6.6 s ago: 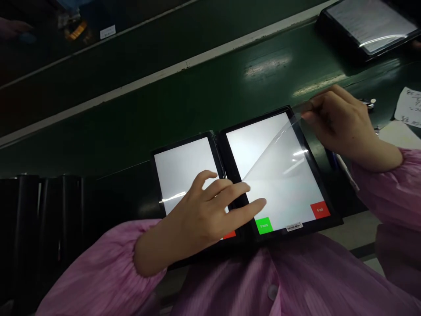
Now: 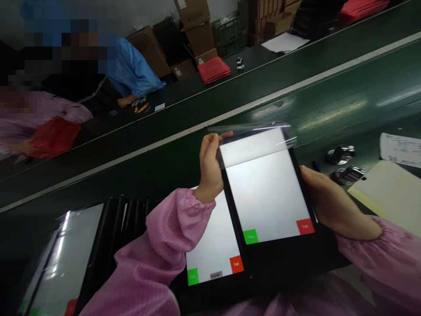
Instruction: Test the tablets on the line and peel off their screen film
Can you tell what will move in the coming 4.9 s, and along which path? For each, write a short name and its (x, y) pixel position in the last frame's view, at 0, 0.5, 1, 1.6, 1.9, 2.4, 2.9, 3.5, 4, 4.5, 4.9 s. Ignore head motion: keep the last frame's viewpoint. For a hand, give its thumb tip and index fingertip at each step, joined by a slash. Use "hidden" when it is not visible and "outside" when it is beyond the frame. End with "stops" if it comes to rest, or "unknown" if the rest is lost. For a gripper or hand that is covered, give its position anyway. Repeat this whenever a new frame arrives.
black tablet: (265, 184) (275, 217) (278, 213) stops
clear screen film: (255, 142) (239, 153) (249, 151) (263, 171) (274, 194) (278, 211) stops
left hand: (215, 134)/(216, 141) (209, 144)/(205, 144) (223, 162)/(220, 156) (238, 197)/(245, 194) (246, 256)/(264, 235) (184, 305)/(192, 289) (187, 286)/(186, 264) (192, 315)/(166, 285) (280, 301)/(253, 291) (270, 283)/(257, 293) (263, 283)/(257, 293)
right hand: (294, 171)/(286, 172) (304, 195)/(288, 202) (302, 204)/(296, 203) (343, 198)/(328, 188) (348, 232)/(328, 208) (290, 303)/(280, 282) (279, 262)/(272, 242) (318, 261)/(320, 225) (329, 259)/(325, 219) (329, 242)/(320, 214) (322, 190)/(311, 175)

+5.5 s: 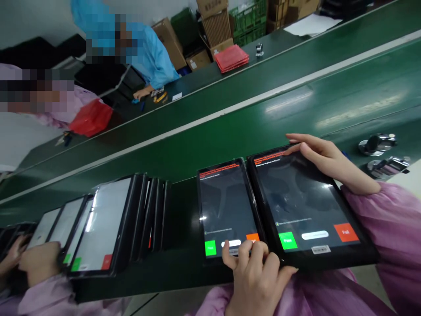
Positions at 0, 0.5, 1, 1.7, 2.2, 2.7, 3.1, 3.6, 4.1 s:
left hand: (298, 261)/(277, 272) (201, 260)/(202, 261) (207, 268)/(208, 250) (200, 187)/(204, 179) (207, 187)/(210, 179) (195, 190)/(195, 182) (225, 187)/(222, 174) (237, 191)/(234, 179) (236, 190)/(231, 180)
right hand: (297, 142)/(283, 136) (304, 266)/(291, 249) (312, 213)/(293, 207) (270, 169)/(266, 165) (269, 168)/(264, 167) (298, 150)/(291, 144) (305, 143)/(300, 130) (309, 158)/(305, 131) (305, 158)/(307, 129)

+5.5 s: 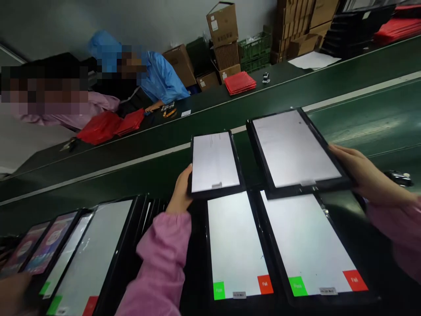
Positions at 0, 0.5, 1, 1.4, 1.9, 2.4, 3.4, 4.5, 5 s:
black tablet: (215, 162) (279, 154) stops
clear screen film: (310, 241) (310, 241) (310, 241) (306, 234) (285, 176) (279, 162) (304, 232) stops
left hand: (195, 163)/(202, 172) (222, 180)/(222, 181) (258, 224)/(253, 210) (295, 243)/(286, 241) (266, 172)/(259, 174) (265, 168)/(250, 168) outside/(293, 262) (243, 238)/(241, 240) unknown

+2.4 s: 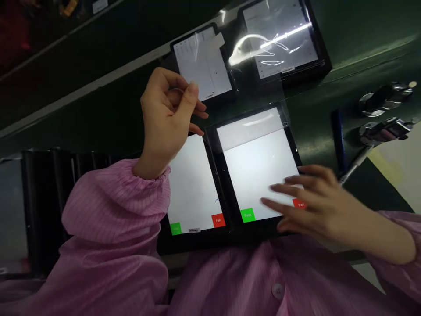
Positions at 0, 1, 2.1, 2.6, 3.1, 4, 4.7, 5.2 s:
clear screen film: (240, 79) (261, 172) stops
clear screen film: (194, 184) (194, 184) (194, 184) (194, 184) (194, 184) (167, 99) (188, 162) (173, 126)
left hand: (205, 82)/(186, 89) (243, 254)/(245, 201) (185, 188)/(186, 189) unknown
right hand: (277, 214)/(265, 195) (287, 172)/(271, 172) (323, 215)/(301, 219) (237, 173)/(223, 159) unknown

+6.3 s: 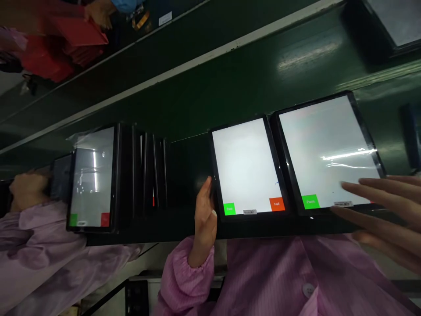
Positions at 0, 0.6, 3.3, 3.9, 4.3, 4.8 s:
left hand: (215, 208)/(208, 182) (226, 186)/(205, 162) (222, 191)/(216, 174) (229, 201)/(217, 181) (221, 142)/(224, 132) (224, 145)/(226, 136)
right hand: (353, 224)/(337, 207) (370, 186)/(362, 166) (366, 185)/(344, 174) (342, 224)/(327, 214) (298, 130)/(291, 118) (299, 128)/(290, 128)

